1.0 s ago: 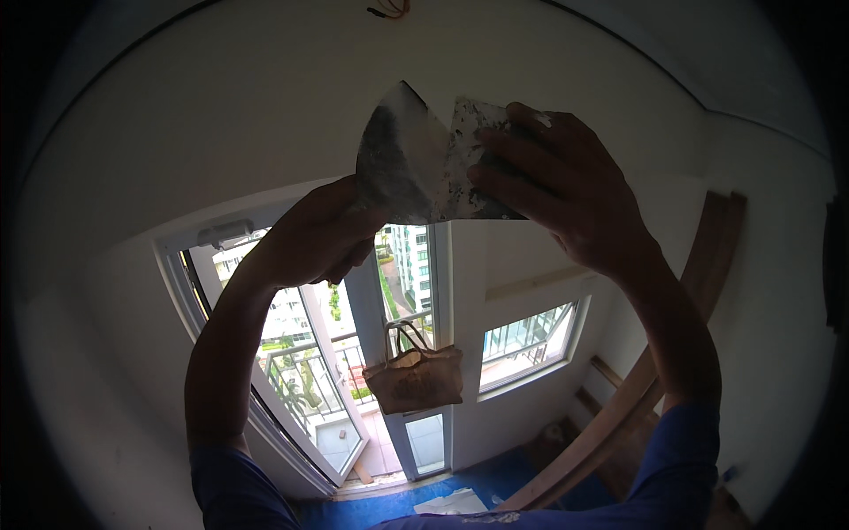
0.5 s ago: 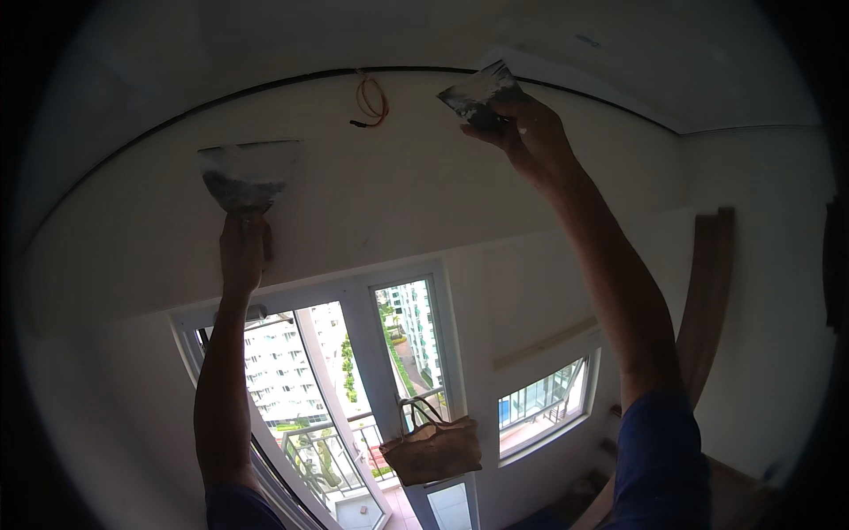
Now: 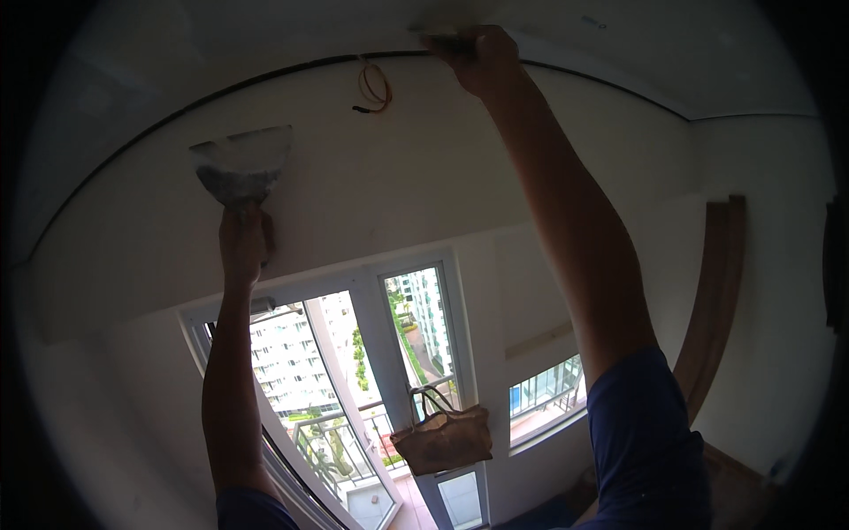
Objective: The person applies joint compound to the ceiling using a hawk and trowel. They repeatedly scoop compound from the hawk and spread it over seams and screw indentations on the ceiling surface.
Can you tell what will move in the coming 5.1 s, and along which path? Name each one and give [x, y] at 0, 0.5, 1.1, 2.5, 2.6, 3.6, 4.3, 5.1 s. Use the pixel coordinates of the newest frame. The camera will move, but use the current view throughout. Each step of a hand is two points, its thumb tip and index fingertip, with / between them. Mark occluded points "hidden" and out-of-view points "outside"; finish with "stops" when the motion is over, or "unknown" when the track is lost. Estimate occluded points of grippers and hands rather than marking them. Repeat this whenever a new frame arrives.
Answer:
wide metal taping knife: [241, 170] [242, 168] [244, 171] [244, 174] [244, 173] [247, 175] [471, 332] [548, 438]
small metal putty scraper: [444, 40] [468, 28] [468, 1] outside outside hidden [517, 323] [578, 445]
left hand: [251, 200]/[259, 199] [251, 201]/[259, 199] [254, 201]/[261, 201] [254, 204]/[259, 199] [255, 204]/[259, 200] [258, 204]/[263, 205] [444, 365]/[451, 374] [519, 457]/[529, 437]
right hand: [430, 43]/[443, 47] [453, 31]/[465, 44] outside outside [495, 5]/[499, 7] outside [544, 329]/[505, 312] [575, 443]/[571, 436]

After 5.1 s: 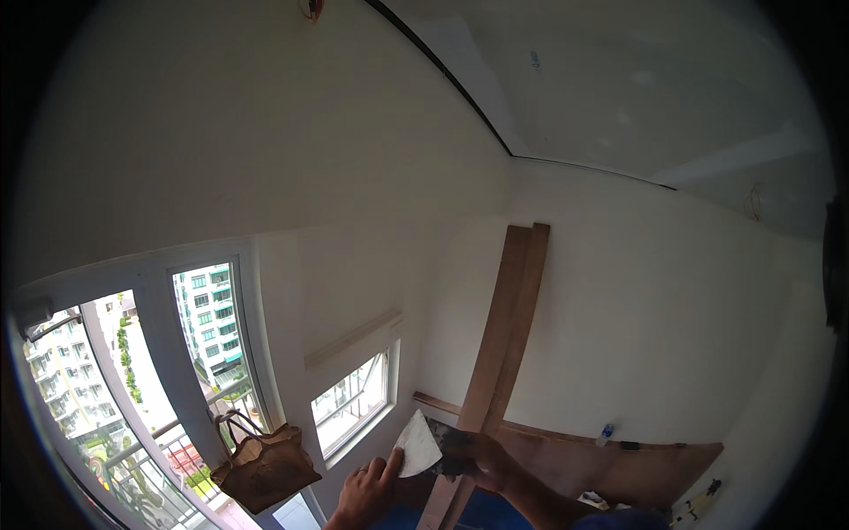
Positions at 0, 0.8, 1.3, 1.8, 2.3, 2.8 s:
wide metal taping knife: [415, 450] [441, 490] [408, 512] [225, 384] [154, 73] [144, 78]
small metal putty scraper: [454, 449] [458, 470] outside [490, 317] [451, 115] [442, 86]
left hand: [391, 476]/[395, 455] [428, 506]/[435, 503] outside/[412, 528] [253, 450]/[238, 437] [126, 142]/[112, 140] [112, 158]/[103, 151]
right hand: [451, 448]/[440, 443] [486, 481]/[467, 469] outside [500, 323]/[497, 320] [455, 123]/[451, 118] [420, 88]/[430, 94]

